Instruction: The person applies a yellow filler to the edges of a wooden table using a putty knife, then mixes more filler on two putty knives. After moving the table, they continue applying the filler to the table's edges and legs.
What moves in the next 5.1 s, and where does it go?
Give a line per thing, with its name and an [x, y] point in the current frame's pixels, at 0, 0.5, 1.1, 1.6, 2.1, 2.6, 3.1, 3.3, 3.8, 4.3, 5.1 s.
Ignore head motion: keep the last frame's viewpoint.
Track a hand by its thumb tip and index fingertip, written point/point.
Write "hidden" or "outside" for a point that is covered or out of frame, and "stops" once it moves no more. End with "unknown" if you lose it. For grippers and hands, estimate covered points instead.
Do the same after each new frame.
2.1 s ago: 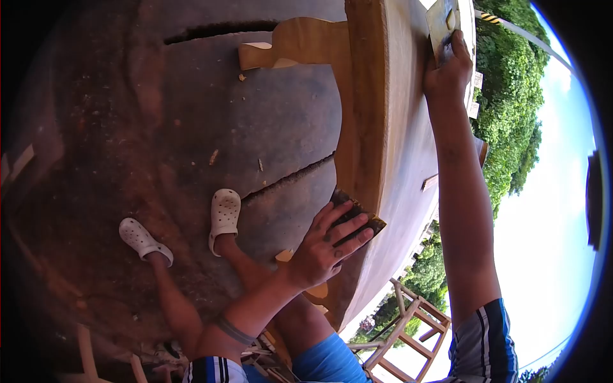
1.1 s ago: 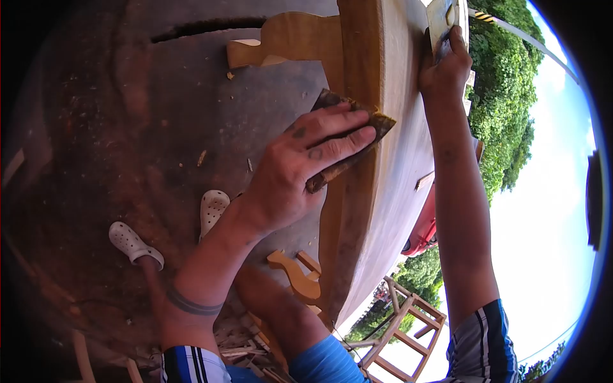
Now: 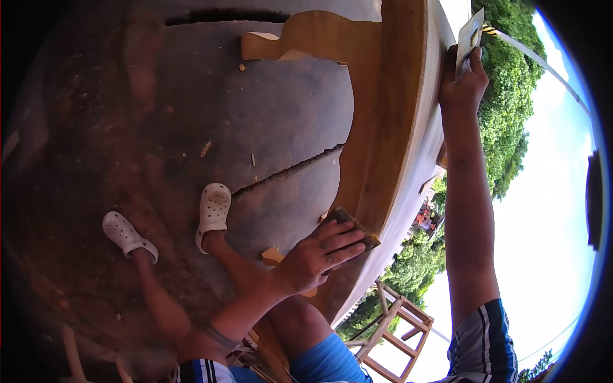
dark metal putty scraper with yellow edge: [351, 233] [372, 163] [358, 160] [355, 150] [357, 124] [331, 218] [347, 6] [348, 99] [378, 21] [362, 15] outside
left hand: [332, 255]/[364, 240] [361, 194]/[395, 166] [343, 185]/[385, 176] [348, 181]/[380, 164] [339, 139]/[383, 127] [317, 241]/[346, 227] [327, 26]/outside [326, 108]/[378, 87] [339, 29]/[397, 14] [330, 40]/[390, 7] [329, 8]/outside
right hand: [478, 50]/[465, 38] [478, 51]/[466, 40] [478, 50]/[465, 39] [476, 48]/[471, 40] [456, 47]/[461, 43] [481, 52]/[466, 41] [479, 51]/[466, 41] stops

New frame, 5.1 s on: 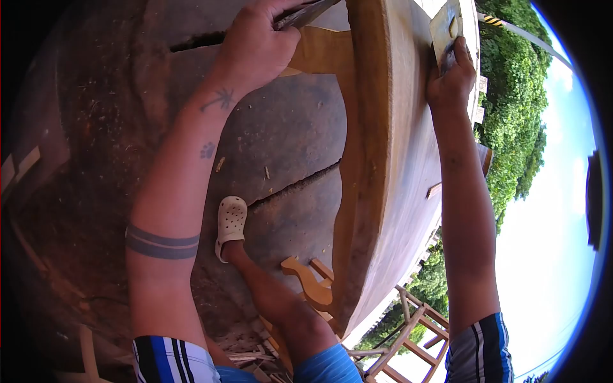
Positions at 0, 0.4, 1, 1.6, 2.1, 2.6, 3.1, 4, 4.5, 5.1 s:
dark metal putty scraper with yellow edge: [308, 11] [283, 64] [316, 75] [313, 222] [270, 223] hidden outside outside outside outside
silver putty scraper smeared with yellow filler: [446, 34] [449, 33] [453, 35] [454, 32] [440, 44] [420, 351] outside outside outside outside
left hand: [288, 32]/outside [279, 94]/[296, 48] [300, 98]/[323, 62] [307, 234]/[324, 211] [263, 254]/[253, 200] unknown
right hand: [461, 39]/[455, 35] [463, 40]/[453, 35] [463, 44]/[451, 35] [440, 40]/[447, 35] [466, 55]/[453, 45] [480, 317]/[476, 270] outside outside outside [337, 381]/[349, 365]

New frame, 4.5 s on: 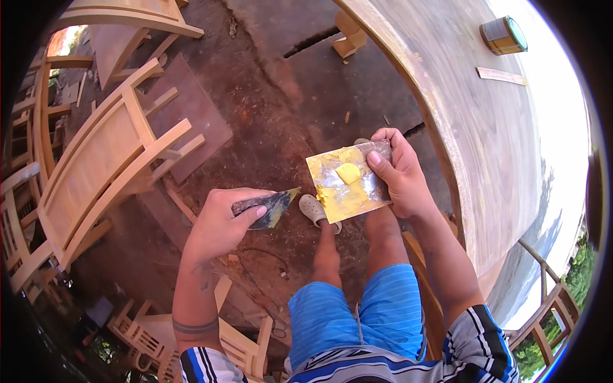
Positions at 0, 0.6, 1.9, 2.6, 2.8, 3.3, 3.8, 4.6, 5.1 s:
dark metal putty scraper with yellow edge: [268, 207] [323, 203] [373, 63] [385, 80] [360, 67] [347, 56] [382, 87] [384, 93] [417, 146]
silver putty scraper smeared with yellow filler: [351, 180] [347, 160] [451, 58] [452, 60] [449, 59] [452, 64] [451, 63] [449, 52] [458, 41]
left hand: [262, 215]/[274, 194] [297, 217]/[320, 201] [374, 75]/[365, 48] [381, 94]/[390, 76] [362, 80]/[360, 58] [351, 64]/[348, 43] [377, 98]/[387, 81] [380, 105]/[386, 85] [411, 151]/[423, 139]
right hand: [368, 150]/[372, 140] [366, 141]/[374, 128] [450, 51]/[446, 48] [453, 49]/[448, 52] [450, 48]/[445, 53] [449, 53]/[445, 49] [450, 50]/[446, 49] [452, 47]/[447, 48] [463, 40]/[456, 42]

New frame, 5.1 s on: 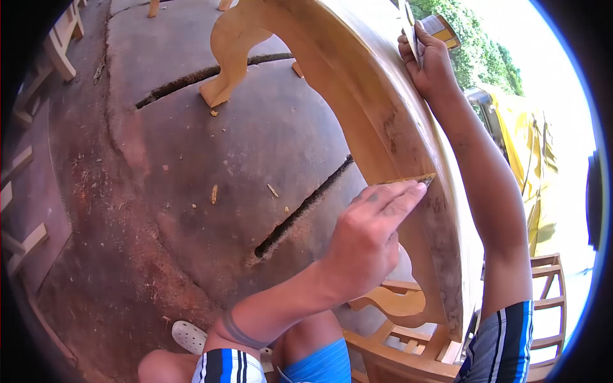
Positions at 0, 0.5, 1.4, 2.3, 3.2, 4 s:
dark metal putty scraper with yellow edge: [400, 194] [386, 132] [388, 128] [415, 211] [411, 215] [386, 180]
silver putty scraper smeared with yellow filler: [409, 27] [404, 27] [401, 40] [405, 47] [409, 54] hidden
left hand: [380, 212]/[420, 173] [399, 171]/[436, 142] [384, 162]/[414, 116] [382, 205]/[426, 178] [401, 240]/[435, 214] [355, 203]/[400, 161]
right hand: [417, 24]/[405, 29] [415, 23]/[404, 22] [411, 17]/[401, 15] [413, 19]/[404, 20] [411, 18]/[400, 18] [410, 15]/[399, 14]

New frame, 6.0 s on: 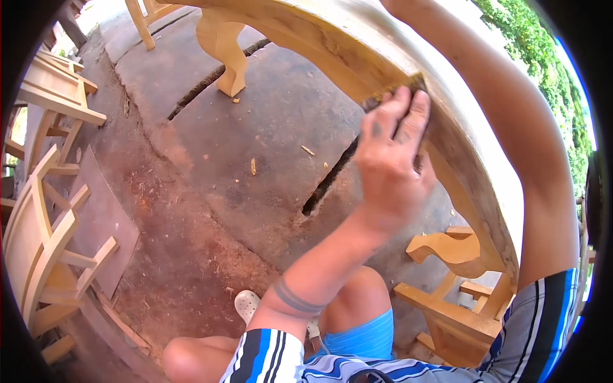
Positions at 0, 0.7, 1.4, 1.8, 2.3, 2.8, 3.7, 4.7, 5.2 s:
dark metal putty scraper with yellow edge: [400, 113] [412, 151] [409, 132] [331, 80] [447, 190] [377, 196] [187, 288] [230, 337] [308, 286]
silver putty scraper smeared with yellow filler: hidden [455, 38] [466, 42] [461, 49] [433, 35] [404, 24] [290, 227] [309, 231] [443, 193]
left hand: [426, 163]/[450, 116] [407, 169]/[428, 135] [418, 160]/[439, 124] [329, 103]/[345, 55] [447, 214]/[470, 187] [356, 224]/[350, 155] [191, 310]/[195, 284] [212, 378]/[197, 315] [289, 344]/[250, 258]
right hand: outside [463, 29]/[453, 24] [463, 24]/[452, 20] [457, 23]/[446, 20] [453, 17]/[439, 15] [448, 15]/[443, 16] [354, 217]/[350, 205] [374, 223]/[374, 207] [520, 218]/[506, 198]

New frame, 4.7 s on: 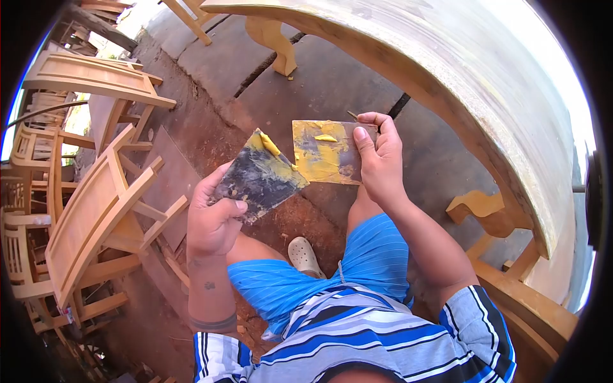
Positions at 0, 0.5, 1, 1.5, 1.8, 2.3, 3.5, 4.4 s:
dark metal putty scraper with yellow edge: [259, 177] [293, 130] [360, 148] [284, 176] [307, 181] [319, 208] hidden [88, 82]
silver putty scraper smeared with yellow filler: [331, 151] [430, 120] [396, 141] [376, 156] [367, 162] [361, 142] outside [458, 14]
left hand: [240, 210]/[244, 160] [283, 163]/[269, 114] [339, 179]/[372, 159] [284, 192]/[292, 160] [301, 199]/[308, 169] [316, 192]/[326, 174] unknown
right hand: [357, 128]/[358, 119] [477, 116]/[466, 106] [448, 132]/[442, 125] [415, 145]/[411, 139] [405, 146]/[401, 141] [408, 146]/[403, 140] unknown

